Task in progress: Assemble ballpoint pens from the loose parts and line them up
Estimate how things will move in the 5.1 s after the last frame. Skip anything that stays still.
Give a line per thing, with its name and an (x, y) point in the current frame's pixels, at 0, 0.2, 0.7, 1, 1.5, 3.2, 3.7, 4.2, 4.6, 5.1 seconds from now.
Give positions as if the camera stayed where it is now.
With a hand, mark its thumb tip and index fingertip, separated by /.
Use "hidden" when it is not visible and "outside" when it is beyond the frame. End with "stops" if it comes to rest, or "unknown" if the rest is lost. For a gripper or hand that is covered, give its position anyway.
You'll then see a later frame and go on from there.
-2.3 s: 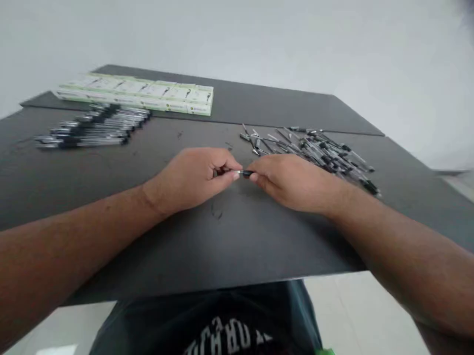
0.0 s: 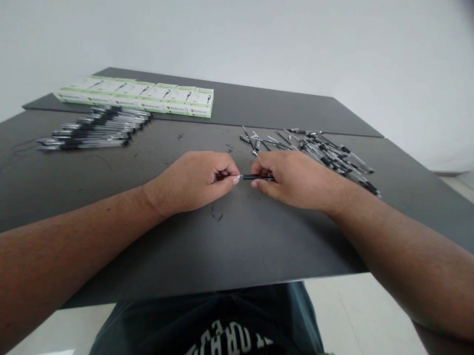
right hand: (254, 182)/(253, 178) (254, 180)/(254, 183) (254, 183)/(252, 180) (253, 181)/(251, 182) (254, 183)/(248, 179) (252, 185)/(249, 184) (251, 186)/(247, 185) (252, 185)/(247, 183) (251, 186)/(248, 185) (251, 184)/(248, 188)

